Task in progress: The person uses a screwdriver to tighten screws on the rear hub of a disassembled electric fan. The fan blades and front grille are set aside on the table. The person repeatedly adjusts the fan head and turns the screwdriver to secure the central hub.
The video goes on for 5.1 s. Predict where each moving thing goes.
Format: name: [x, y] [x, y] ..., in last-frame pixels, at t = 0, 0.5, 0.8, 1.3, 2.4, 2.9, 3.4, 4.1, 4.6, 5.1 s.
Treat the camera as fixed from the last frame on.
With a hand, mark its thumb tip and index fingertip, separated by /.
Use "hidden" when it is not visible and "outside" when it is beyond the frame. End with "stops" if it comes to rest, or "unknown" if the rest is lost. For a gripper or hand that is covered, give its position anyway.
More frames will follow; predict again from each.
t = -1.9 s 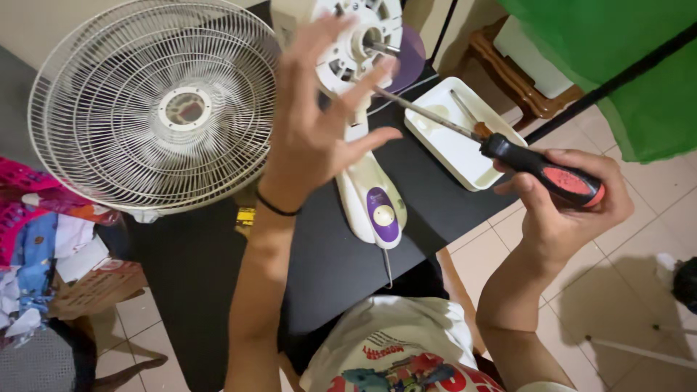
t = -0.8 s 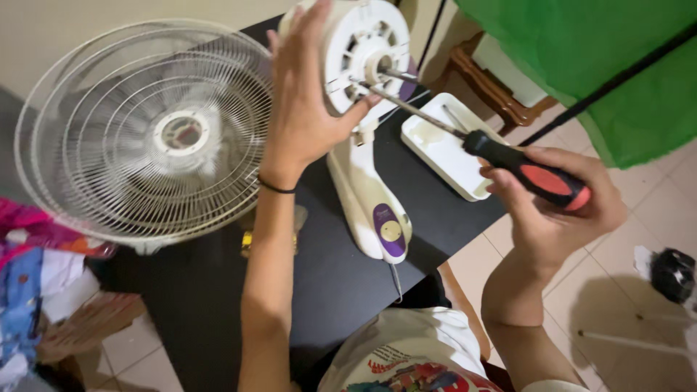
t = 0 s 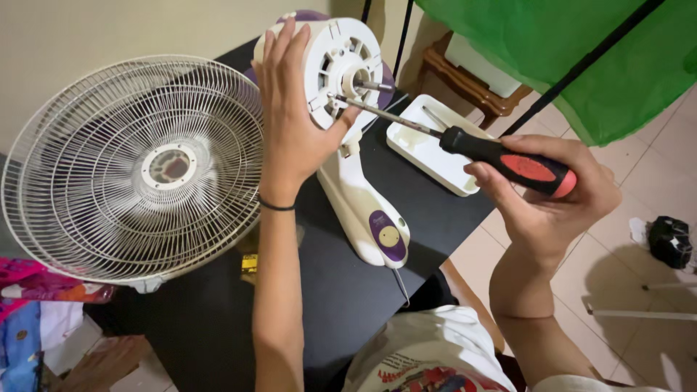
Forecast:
red and black screwdriver: [468, 145] [458, 132] [449, 135] [449, 135] [457, 121] [474, 118] [477, 114] [464, 113] [465, 117] [466, 109]
white and purple fan body: [342, 131] [342, 124] [345, 126] [351, 125] [347, 119] stops
left hand: [356, 105]/[303, 31] [373, 118]/[311, 25] [371, 96]/[308, 30] [362, 89]/[306, 31] [363, 99]/[301, 29] [355, 97]/[310, 35] [353, 96]/[306, 35] stops
right hand: [473, 158]/[515, 143] [458, 154]/[504, 137] [451, 161]/[482, 138] [464, 174]/[499, 137] [496, 135]/[520, 128] [487, 145]/[514, 98] [504, 151]/[538, 99] [496, 147]/[523, 98] [485, 144]/[527, 87] [505, 133]/[546, 77]

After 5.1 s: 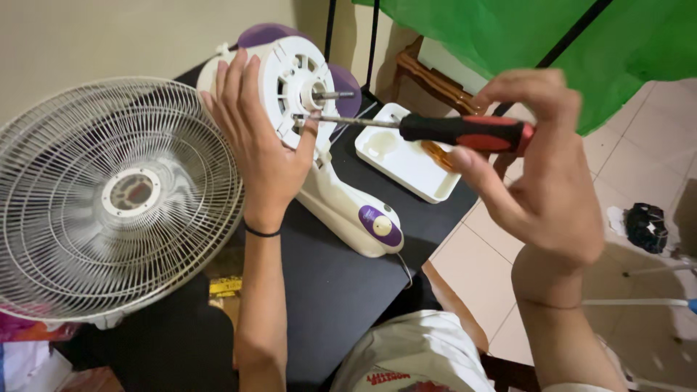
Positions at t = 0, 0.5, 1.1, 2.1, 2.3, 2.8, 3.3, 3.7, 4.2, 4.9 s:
red and black screwdriver: [425, 128] [423, 126] [424, 122] [420, 123] [418, 126] [411, 128] [413, 135] [415, 134] [404, 128] [414, 141]
left hand: [313, 117]/[253, 60] [315, 115]/[255, 62] [316, 114]/[255, 62] [313, 110]/[251, 61] [320, 113]/[252, 54] [335, 130]/[255, 61] [320, 118]/[252, 59] [325, 120]/[260, 72] [313, 116]/[260, 57] [311, 116]/[260, 56]
right hand: [466, 150]/[499, 95] [454, 113]/[482, 74] [456, 130]/[484, 84] [454, 143]/[442, 104] [451, 160]/[453, 119] [451, 150]/[432, 116] [428, 164]/[430, 124] [463, 153]/[429, 127] [442, 142]/[414, 118] [417, 160]/[421, 129]

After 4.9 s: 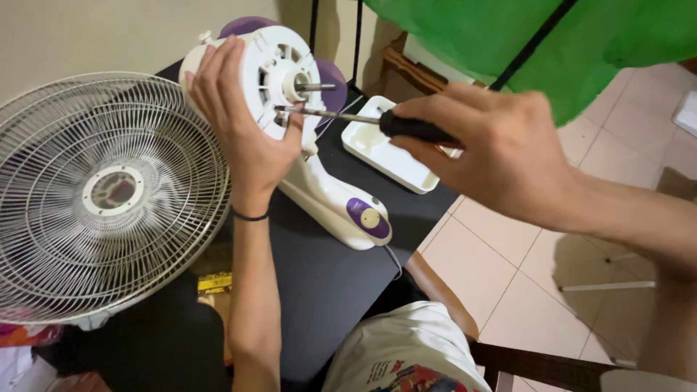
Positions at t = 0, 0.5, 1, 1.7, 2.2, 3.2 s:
red and black screwdriver: [399, 124] [393, 130] [385, 137] [395, 143] [436, 136] [363, 77]
left hand: [297, 107]/[240, 45] [298, 107]/[238, 50] [303, 103]/[238, 51] [301, 103]/[238, 49] [299, 103]/[234, 51] [201, 86]/[160, 67]
right hand: [403, 143]/[404, 112] [439, 144]/[398, 119] [432, 152]/[391, 122] [399, 160]/[396, 122] [449, 147]/[431, 160] [329, 138]/[341, 89]

